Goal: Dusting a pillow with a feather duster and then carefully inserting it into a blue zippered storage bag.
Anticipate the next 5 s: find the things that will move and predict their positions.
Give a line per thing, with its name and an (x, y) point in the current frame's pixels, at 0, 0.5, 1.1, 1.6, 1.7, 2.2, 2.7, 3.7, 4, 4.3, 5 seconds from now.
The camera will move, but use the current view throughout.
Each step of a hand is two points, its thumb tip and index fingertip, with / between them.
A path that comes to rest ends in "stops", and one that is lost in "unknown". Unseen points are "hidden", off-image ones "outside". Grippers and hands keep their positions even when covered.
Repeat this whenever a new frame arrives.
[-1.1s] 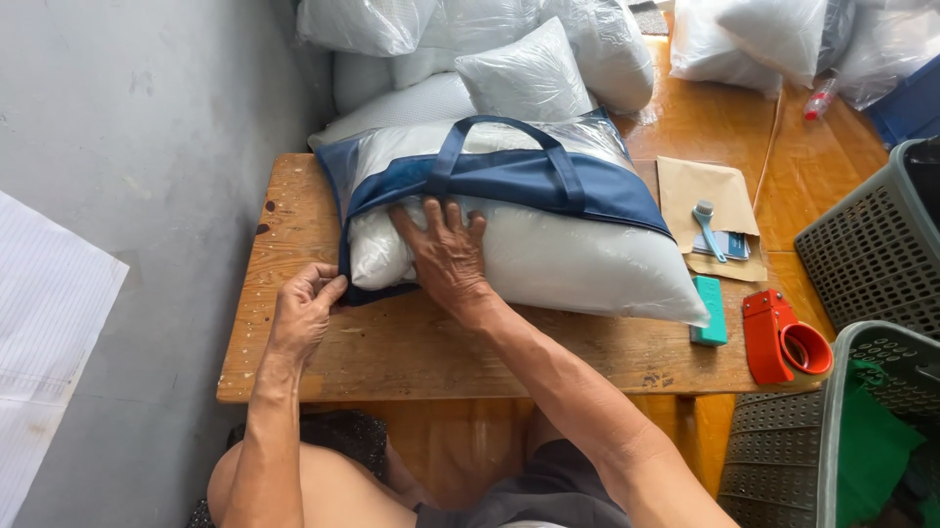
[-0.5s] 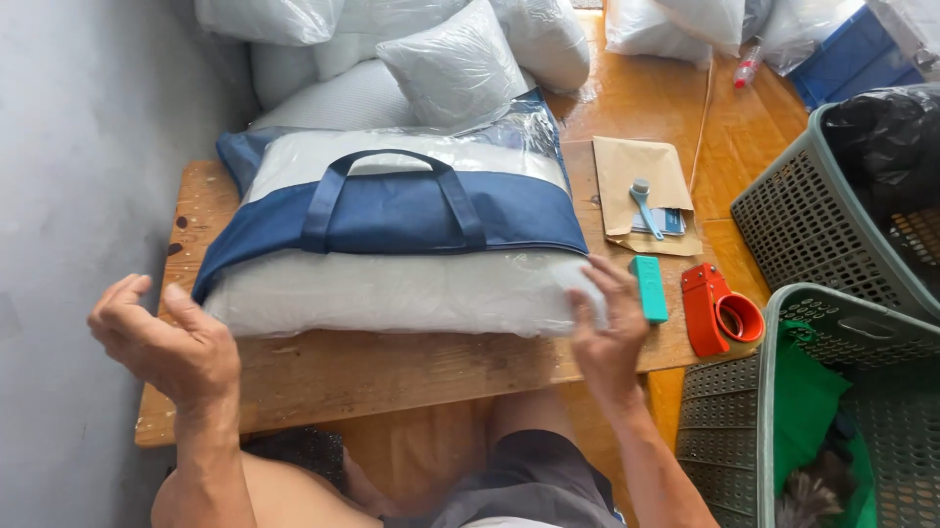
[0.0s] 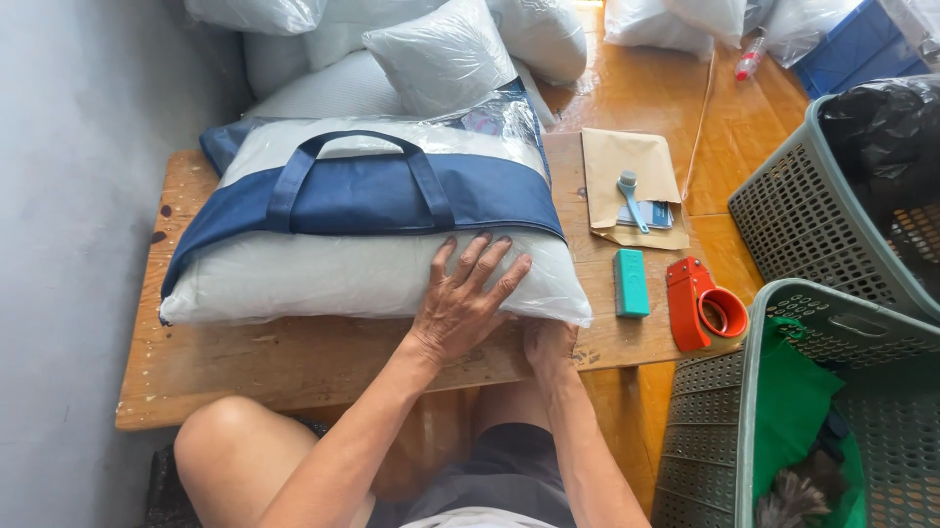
white plastic-wrapped pillow: (379, 220) (377, 214) (412, 228) (410, 240) (413, 239) (406, 202) stops
blue and clear zippered storage bag: (374, 169) (385, 178) (421, 212) (422, 224) (426, 222) (416, 209) (411, 216) (402, 204) (409, 208) (410, 214) (404, 215)
left hand: (506, 313)/(530, 260) (513, 263)/(537, 236) (444, 326)/(448, 291) (235, 313)/(225, 292) (238, 313)/(232, 300) (203, 309)/(210, 311) (199, 326)/(171, 312) (376, 326)/(385, 364) (376, 316)/(394, 368) (373, 353)/(380, 388) (229, 343)/(229, 345)
right hand: (551, 279)/(550, 265) (556, 287)/(547, 274) (593, 291)/(589, 275) (455, 354)/(499, 335) (372, 378)/(380, 355) (341, 301)/(313, 289) (436, 346)/(431, 325) (520, 305)/(513, 310) (511, 282)/(511, 274) (432, 401)/(430, 399) (551, 226)/(582, 184)

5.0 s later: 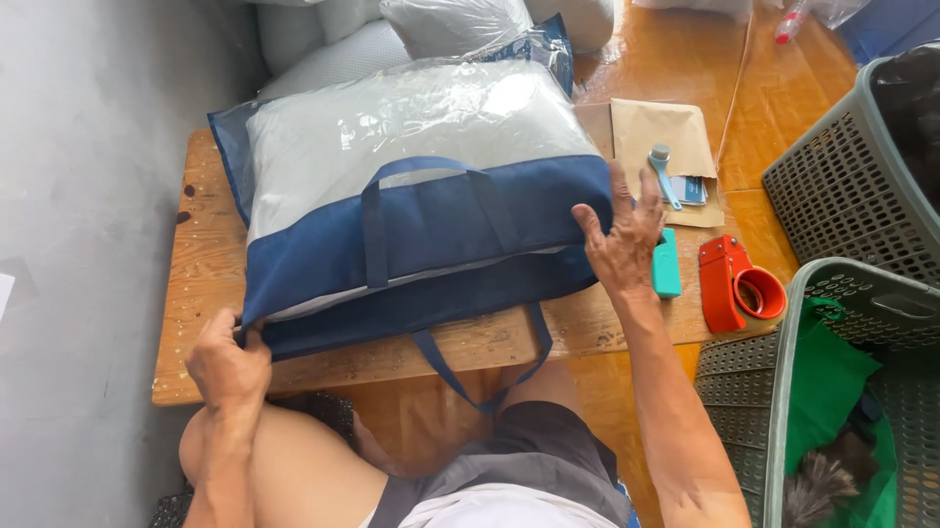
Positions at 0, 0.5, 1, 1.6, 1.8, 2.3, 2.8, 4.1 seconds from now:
white plastic-wrapped pillow: (423, 173) (413, 196) (424, 189) (422, 177) (415, 180) (420, 184) (428, 206) (420, 212)
blue and clear zippered storage bag: (423, 194) (413, 222) (422, 211) (423, 209) (419, 209) (421, 215) (425, 226) (419, 235)
left hand: (251, 323)/(251, 325) (218, 355)/(222, 338) (374, 103)/(341, 62) (413, 142)/(382, 106) (414, 129)/(382, 97) (415, 162)/(385, 115) (412, 226)/(387, 143) (230, 237)/(221, 228)
right hand: (577, 206)/(612, 161) (586, 291)/(599, 250) (495, 97)/(514, 64) (445, 144)/(472, 104) (439, 123)/(467, 96) (444, 156)/(473, 113) (445, 229)/(484, 165) (490, 191)/(511, 132)

